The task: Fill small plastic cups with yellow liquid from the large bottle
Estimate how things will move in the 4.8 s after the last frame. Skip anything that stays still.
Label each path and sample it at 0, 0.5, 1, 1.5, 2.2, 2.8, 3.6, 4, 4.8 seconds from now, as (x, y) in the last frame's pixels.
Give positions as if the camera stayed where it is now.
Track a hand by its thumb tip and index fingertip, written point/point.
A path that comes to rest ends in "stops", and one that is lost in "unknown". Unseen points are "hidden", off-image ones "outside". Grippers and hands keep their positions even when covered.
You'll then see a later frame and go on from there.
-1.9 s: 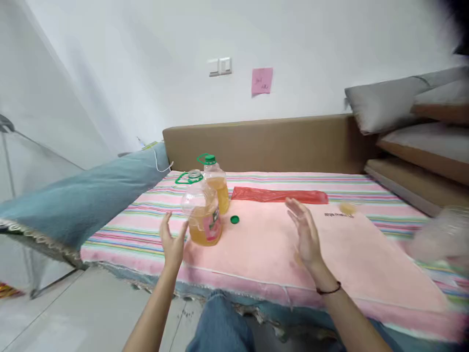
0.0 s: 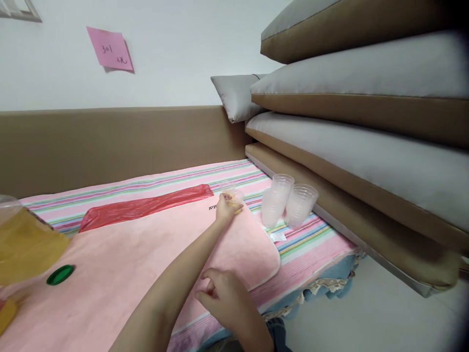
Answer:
small clear plastic cup: (234, 200) (234, 200) (239, 209) stops
small clear plastic cup: hidden hidden hidden (282, 185) (282, 188) (272, 195) (157, 256) (163, 289) (165, 303)
left hand: (242, 206)/(230, 199) (245, 201)/(227, 188) (289, 208)/(270, 179) (286, 206)/(266, 178) (287, 214)/(268, 175) (285, 204)/(266, 167) (171, 271)/(157, 231) (163, 312)/(150, 259) outside
right hand: (202, 295)/(198, 286) (202, 295)/(197, 283) (205, 293)/(207, 296) (202, 295)/(204, 295) (272, 230)/(284, 212) (269, 232)/(281, 212) (251, 239)/(268, 218) (236, 256)/(252, 230) (194, 296)/(216, 254)

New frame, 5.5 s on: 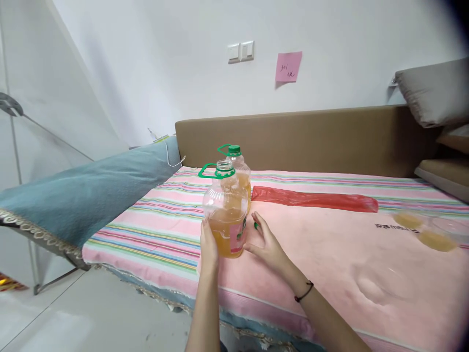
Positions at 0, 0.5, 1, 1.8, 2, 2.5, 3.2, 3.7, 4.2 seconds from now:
large open plastic bottle with pink label: (227, 213) (233, 210) (300, 241) (292, 247) (265, 235) (254, 234) (256, 234) (270, 243) (325, 313)
left hand: (204, 217)/(214, 211) (213, 216)/(217, 207) (288, 275)/(270, 221) (299, 277)/(249, 235) (276, 252)/(232, 232) (273, 274)/(248, 251) (234, 254)/(227, 230) (245, 261)/(238, 243) (330, 348)/(279, 234)
right hand: (244, 242)/(255, 212) (229, 229)/(247, 201) (308, 273)/(312, 227) (326, 291)/(332, 244) (277, 269)/(296, 232) (280, 235)/(254, 214) (245, 256)/(285, 224) (271, 268)/(296, 218) outside/(341, 252)

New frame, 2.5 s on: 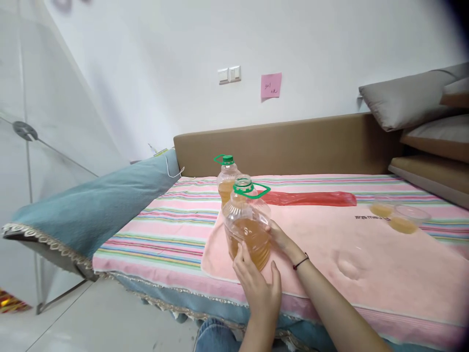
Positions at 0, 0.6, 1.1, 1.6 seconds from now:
large open plastic bottle with pink label: (248, 228) (250, 228) (261, 233) (305, 278)
left hand: (265, 261)/(243, 242) (231, 243)/(225, 227) (240, 249)/(235, 236) (295, 288)/(264, 222)
right hand: (266, 224)/(247, 212) (241, 246)/(274, 219) (260, 251)/(280, 211) (323, 295)/(312, 233)

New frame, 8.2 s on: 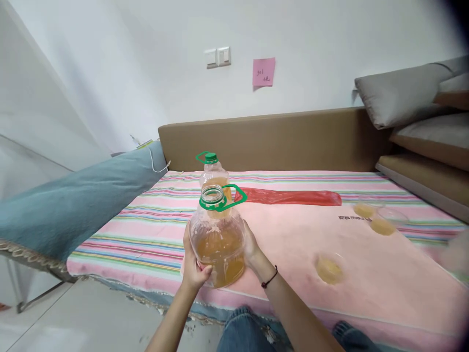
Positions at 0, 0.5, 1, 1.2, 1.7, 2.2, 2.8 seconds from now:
large open plastic bottle with pink label: (218, 242) (219, 237) (211, 231) (210, 231) (208, 223) stops
left hand: (213, 266)/(187, 224) (183, 239)/(199, 224) (209, 261)/(191, 248) (228, 266)/(203, 252) (230, 255)/(199, 245) (219, 253)/(196, 238) (343, 276)/(308, 240)
right hand: (231, 214)/(222, 222) (238, 252)/(241, 237) (227, 220)/(217, 220) (223, 207)/(213, 212) unknown

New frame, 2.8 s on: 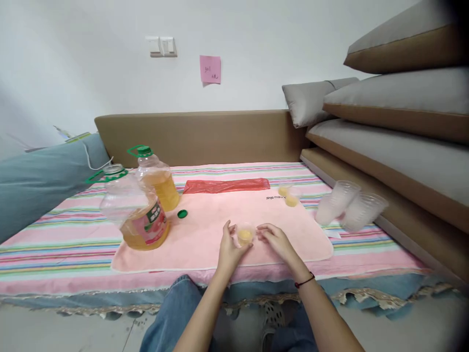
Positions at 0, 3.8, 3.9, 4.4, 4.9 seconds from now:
small clear plastic cup: (245, 235) (303, 211) stops
small clear plastic cup: hidden (330, 176) (298, 184) (244, 236) (246, 237)
left hand: (250, 244)/(232, 222) (345, 182)/(322, 157) (309, 190)/(290, 168) (252, 243)/(239, 217) (252, 242)/(243, 216)

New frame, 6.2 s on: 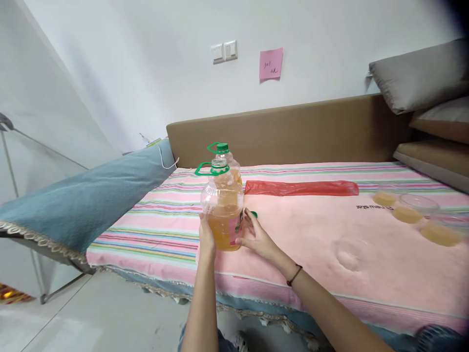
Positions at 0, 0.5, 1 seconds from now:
large open plastic bottle with pink label: (224, 207) (237, 212) (287, 241)
left hand: (202, 212)/(213, 205) (223, 224)/(221, 208) (287, 260)/(260, 213)
right hand: (235, 238)/(242, 208) (233, 236)/(246, 209) (313, 279)/(292, 233)

